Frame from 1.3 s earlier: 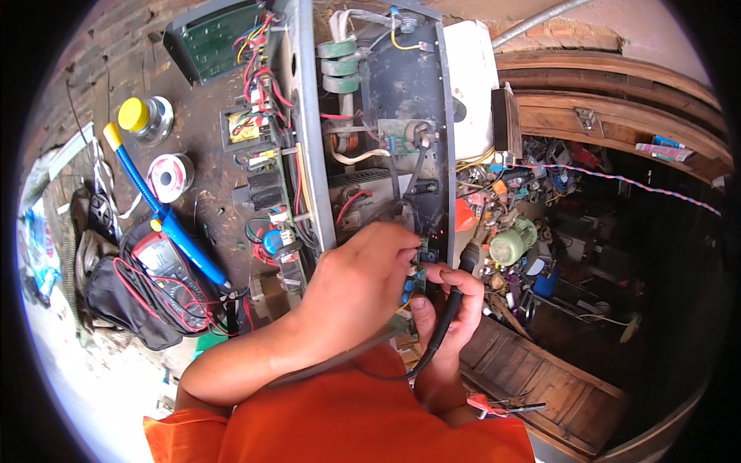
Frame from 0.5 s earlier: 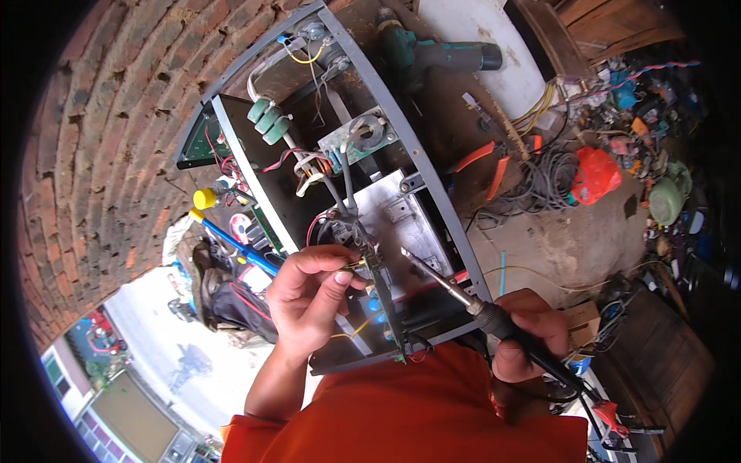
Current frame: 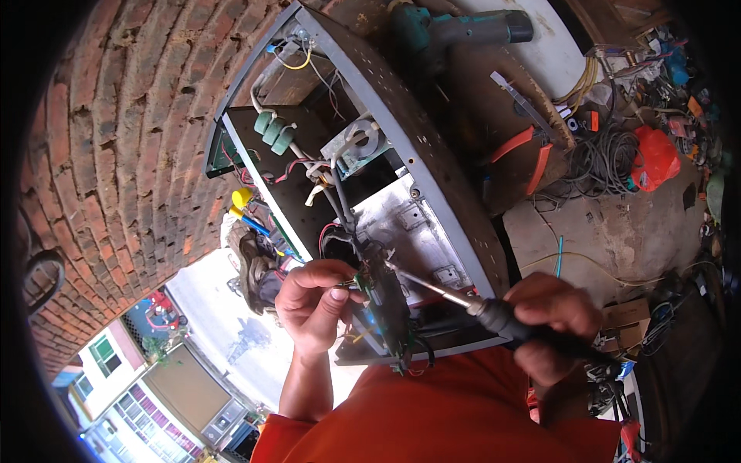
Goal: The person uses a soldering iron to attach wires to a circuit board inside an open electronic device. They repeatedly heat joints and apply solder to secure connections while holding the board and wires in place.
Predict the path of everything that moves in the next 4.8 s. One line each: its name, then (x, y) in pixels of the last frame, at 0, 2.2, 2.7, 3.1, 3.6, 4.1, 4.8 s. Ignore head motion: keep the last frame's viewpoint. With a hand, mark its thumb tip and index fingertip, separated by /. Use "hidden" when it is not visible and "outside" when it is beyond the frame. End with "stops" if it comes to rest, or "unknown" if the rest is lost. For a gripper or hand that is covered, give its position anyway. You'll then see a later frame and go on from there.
black-handled soldering iron: (502, 321) (457, 180) (420, 170) (449, 153) (446, 172) (482, 143) (449, 192)
right hand: (507, 345)/(525, 307) (461, 157)/(469, 138) (416, 149)/(414, 141) (499, 137)/(454, 125) (446, 143)/(439, 150) (434, 158)/(455, 175) (434, 146)/(456, 175)

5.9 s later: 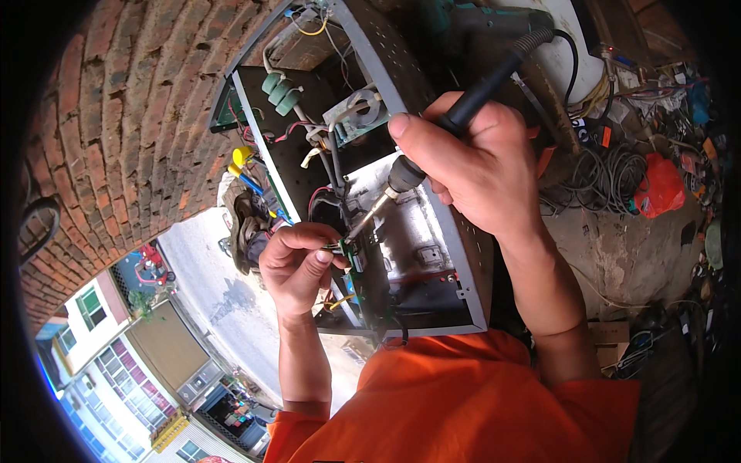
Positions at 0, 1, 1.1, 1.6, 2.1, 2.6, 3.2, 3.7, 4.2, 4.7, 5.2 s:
black-handled soldering iron: (409, 170) (396, 158) (396, 159) (395, 158) (396, 161) (402, 163) (436, 168) (409, 268) (403, 276) (405, 278) (400, 270)
green circuit board with transistors: (362, 284) (363, 283) (363, 284) (363, 283) (366, 286) (371, 287) (360, 276) (336, 280) (343, 275) stops
left hand: (325, 252)/(318, 245) (325, 249)/(318, 243) (325, 248)/(319, 242) (325, 247)/(320, 242) (327, 254)/(320, 247) (332, 261)/(325, 244) (338, 278)/(312, 238) (311, 278)/(290, 242) (334, 279)/(304, 240) (330, 295)/(291, 264) (328, 295)/(287, 267)
right hand: (395, 124)/(417, 154) (373, 114)/(406, 150) (373, 114)/(406, 150) (372, 116)/(404, 149) (375, 112)/(409, 149) (390, 114)/(418, 155) (435, 110)/(447, 142) (421, 333)/(434, 272) (375, 289)/(375, 284) (394, 284)/(382, 280) (399, 281)/(385, 277)

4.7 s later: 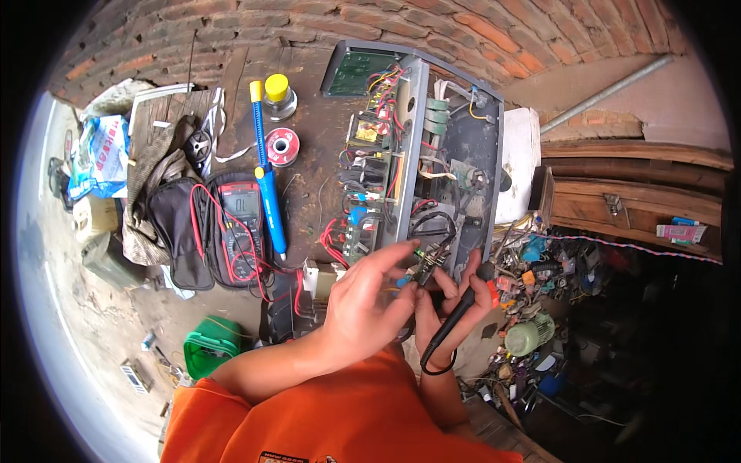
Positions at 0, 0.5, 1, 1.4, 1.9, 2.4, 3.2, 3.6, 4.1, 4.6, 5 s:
black-handled soldering iron: (483, 275) (486, 269) (483, 266) (478, 266) (477, 262) stops
green circuit board with transistors: (421, 273) (430, 268) (437, 269) (422, 266) (419, 262) (419, 262) (420, 262) (428, 262) (436, 261) stops
left hand: (406, 286)/(405, 245) (413, 285)/(414, 245) (413, 287)/(418, 249) (411, 283)/(402, 233) (407, 277)/(399, 239) (403, 277)/(403, 235) (403, 281)/(401, 240) (417, 288)/(415, 251) (416, 292)/(421, 254) stops
right hand: (422, 291)/(468, 275) (431, 288)/(472, 273) (426, 289)/(469, 272) (425, 285)/(464, 269) (422, 284)/(462, 265) (421, 281)/(459, 265) (421, 283)/(455, 266) (422, 292)/(464, 268) (435, 288)/(466, 263) (418, 293)/(460, 268) (460, 286)/(458, 264)

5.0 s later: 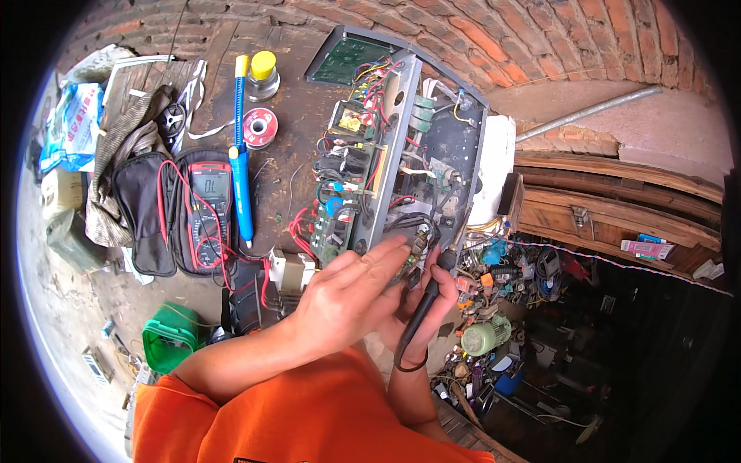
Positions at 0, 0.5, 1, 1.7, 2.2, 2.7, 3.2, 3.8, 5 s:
black-handled soldering iron: (446, 262) (446, 262) (442, 260) (441, 258) (439, 268) (440, 266) (444, 270) (452, 281) (430, 253)
green circuit board with transistors: (413, 260) (414, 261) (390, 260) (374, 260) (375, 255) (374, 246) (373, 246) (365, 255) (382, 238)
short piece of solder wire: hidden hidden hidden hidden hidden hidden (285, 183) (316, 249) (351, 269)
left hand: (387, 289)/(399, 251) (388, 287)/(402, 255) (372, 275)/(366, 231) (352, 266)/(343, 223) (208, 211)/(204, 191) (288, 167)/(288, 155) (274, 207)/(280, 202) (330, 253)/(324, 252) (332, 270)/(330, 263)
right hand: (433, 284)/(432, 262) (428, 284)/(423, 250) (358, 293)/(424, 265) (376, 287)/(426, 259) (393, 278)/(438, 255) (392, 273)/(438, 249) (401, 266)/(446, 250) (397, 286)/(443, 269) (365, 281)/(411, 282)

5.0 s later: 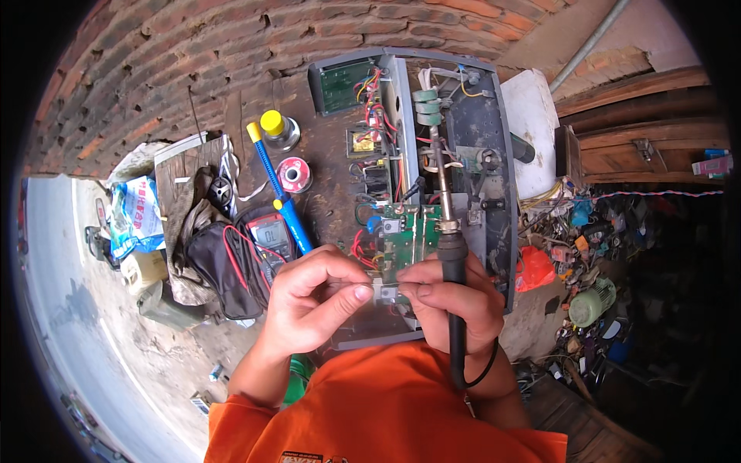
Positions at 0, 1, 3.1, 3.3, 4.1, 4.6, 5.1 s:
black-handled soldering iron: (453, 252) (516, 256) (475, 253) (474, 253) (467, 251) (464, 250) (462, 249)
short piece of solder wire: (380, 285) (346, 226) (358, 223) stops
left hand: (366, 288)/(362, 282) (344, 233)/(339, 231) (355, 232)/(350, 229) stops
right hand: (400, 292)/(429, 288) (509, 279)/(529, 252) (478, 258)/(491, 250) (477, 258)/(491, 249) (471, 258)/(485, 248) (466, 257)/(481, 245) (463, 255)/(479, 243)

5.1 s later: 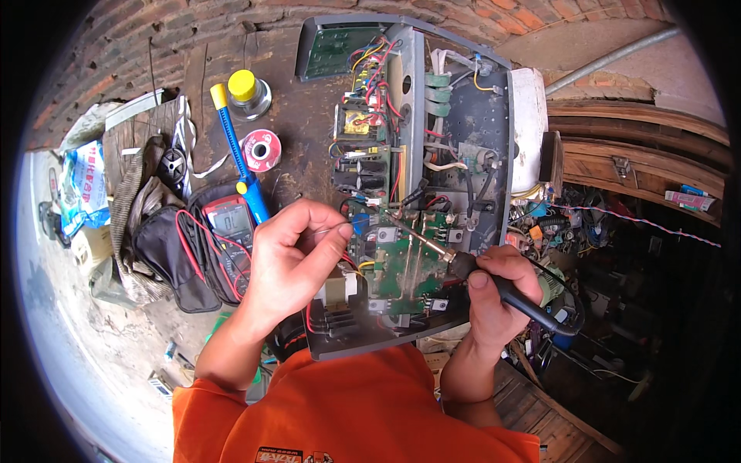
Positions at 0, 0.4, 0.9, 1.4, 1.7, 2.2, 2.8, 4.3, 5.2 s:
black-handled soldering iron: (465, 266) (466, 266) (470, 267) (482, 270) (480, 266) (477, 265) (476, 266) (483, 257) (480, 249)
short piece of solder wire: (348, 222) (350, 220) (360, 265) (354, 241) (359, 234) (365, 230) stops
left hand: (344, 232)/(340, 232) (347, 230)/(342, 229) (354, 273)/(353, 269) (352, 252)/(348, 247) (352, 245)/(354, 241) (360, 240)/(360, 238) (362, 238)/(364, 237) (362, 243)/(361, 241) (362, 241)/(359, 240)
right hand: (467, 273)/(484, 261) (469, 274)/(486, 261) (476, 279)/(493, 264) (490, 282)/(503, 268) (485, 278)/(500, 264) (484, 278)/(496, 263) (483, 277)/(494, 263) (493, 264)/(502, 251) (491, 254)/(497, 241)

